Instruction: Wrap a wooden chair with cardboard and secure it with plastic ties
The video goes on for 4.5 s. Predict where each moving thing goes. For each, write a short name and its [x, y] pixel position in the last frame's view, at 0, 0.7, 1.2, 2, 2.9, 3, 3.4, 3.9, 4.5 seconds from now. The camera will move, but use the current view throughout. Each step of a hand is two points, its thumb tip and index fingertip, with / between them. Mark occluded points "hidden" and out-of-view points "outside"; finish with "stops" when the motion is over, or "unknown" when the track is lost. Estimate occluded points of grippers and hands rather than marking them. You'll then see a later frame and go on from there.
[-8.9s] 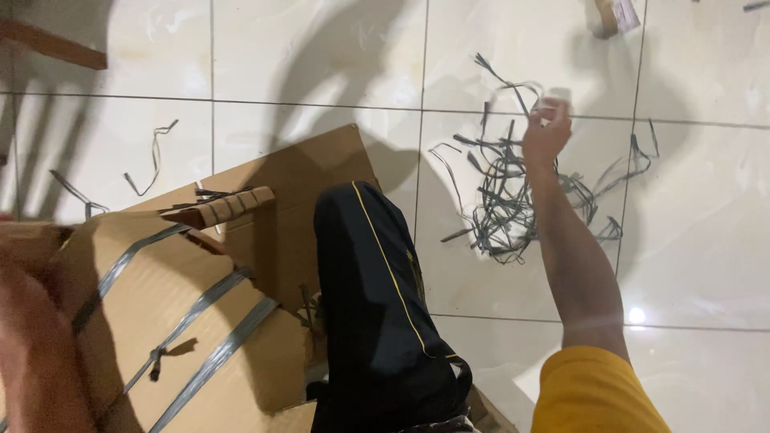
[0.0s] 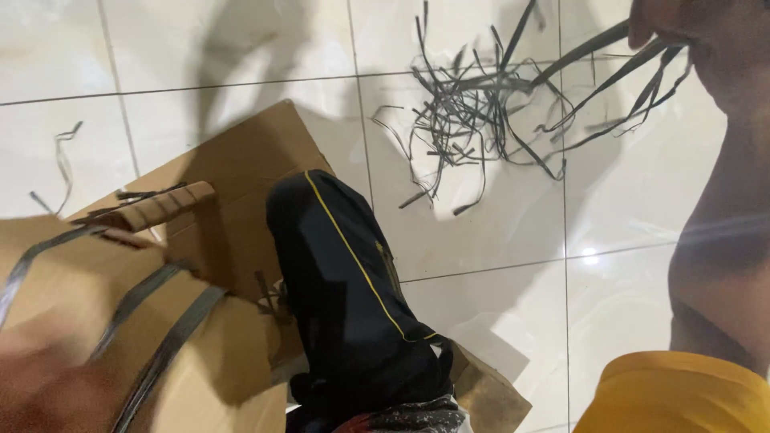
bunch of gray plastic ties: [638, 66] [699, 166] [715, 212] [583, 293] [540, 325] [540, 325] hidden hidden hidden
long gray plastic tie: hidden [419, 34] [321, 104] [360, 124] [360, 124] [360, 124] hidden hidden hidden
gray plastic tie: hidden hidden hidden hidden [533, 164] [524, 190] [265, 184] outside outside
left hand: [173, 275]/[79, 245] [258, 96]/[286, 111] [325, 47]/[336, 49] [325, 201]/[321, 154] [295, 208]/[293, 169] [279, 231]/[274, 197] outside outside outside
right hand: [646, 3]/[639, 31] [736, 84]/[742, 103] [740, 168]/[723, 171] [594, 319]/[608, 321] [554, 154]/[557, 139] [541, 145]/[542, 119] [188, 126]/[184, 110] outside outside

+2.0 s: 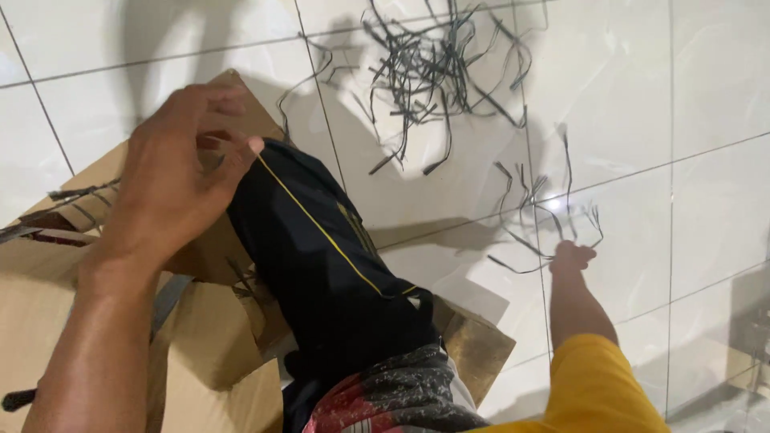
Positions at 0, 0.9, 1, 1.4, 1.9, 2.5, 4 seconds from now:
bunch of gray plastic ties: [547, 235] [496, 256] [496, 256] hidden hidden hidden hidden
gray plastic tie: hidden [473, 97] [464, 120] [175, 133] outside outside outside
left hand: [252, 150]/[237, 97] [221, 161]/[209, 117] [196, 180]/[178, 139] outside outside outside outside
right hand: [558, 256]/[571, 256] [492, 83]/[493, 66] [474, 69]/[471, 41] [63, 69]/[55, 51] outside outside outside

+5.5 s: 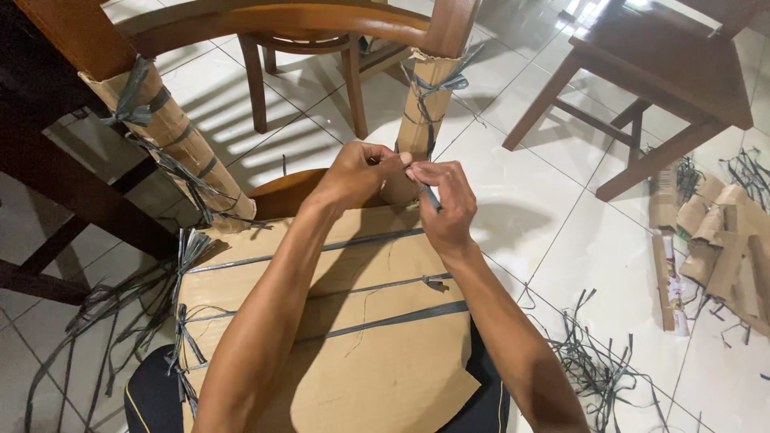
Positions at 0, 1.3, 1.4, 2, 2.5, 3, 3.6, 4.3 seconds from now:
gray plastic tie: [413, 171] [416, 153] [416, 153] [412, 149] [406, 149] [422, 145] [409, 154] [415, 152]
left hand: [407, 161]/[403, 170] [377, 127]/[381, 131] [371, 124]/[373, 127] [365, 128]/[367, 130] [375, 129]/[377, 139] [423, 147]/[429, 140] [395, 154]/[405, 142] [411, 156]/[405, 152]
right hand: [408, 170]/[412, 174] [452, 163]/[442, 170] [456, 159]/[446, 169] [434, 155]/[429, 148] [425, 143]/[418, 145] [421, 150]/[416, 153] [420, 154]/[411, 158] [416, 147]/[418, 145]

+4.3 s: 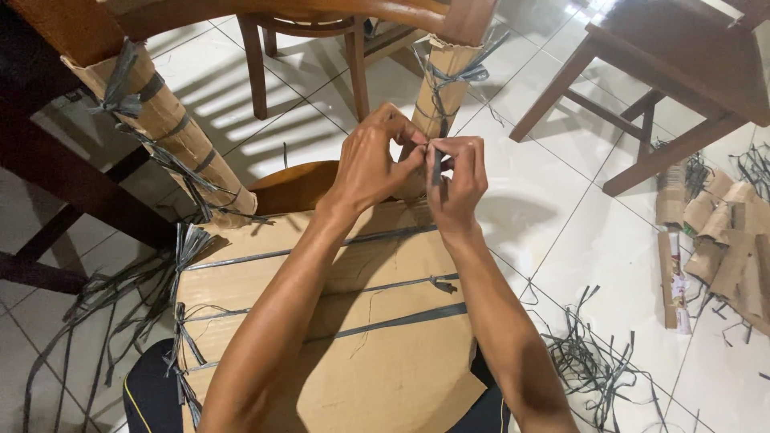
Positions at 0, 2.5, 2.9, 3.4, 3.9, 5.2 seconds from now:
gray plastic tie: [430, 147] hidden [408, 115] stops
gray plastic tie: hidden hidden [677, 231] [415, 149] [374, 128] [399, 156]
left hand: [425, 151]/[418, 146] [352, 157]/[342, 168] [399, 165]/[381, 139] [373, 116]/[382, 108] [348, 118]/[346, 110] [390, 155]/[389, 155]
right hand: [432, 142]/[434, 140] [614, 369]/[625, 370] [645, 238]/[641, 240] [406, 124]/[409, 116] [448, 161]/[441, 151] [406, 166]/[404, 159]

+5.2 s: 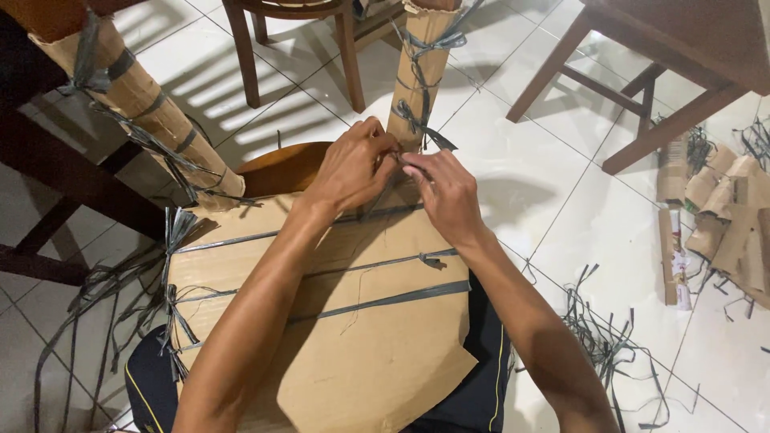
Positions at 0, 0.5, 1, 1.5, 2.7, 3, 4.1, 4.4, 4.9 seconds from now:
left hand: [391, 157]/[390, 156] [373, 133]/[380, 147] [338, 113]/[329, 136] [343, 121]/[333, 139] [404, 157]/[400, 147] [391, 164]/[388, 158] [394, 153]/[392, 150] [392, 148]/[390, 141] [396, 161]/[396, 152]
right hand: [408, 167]/[406, 160] [413, 167]/[417, 170] [451, 163]/[449, 173] [424, 160]/[419, 150] [408, 150]/[401, 157] [405, 146]/[406, 152] [396, 159]/[398, 149] [405, 154]/[402, 151] [407, 153]/[402, 153]

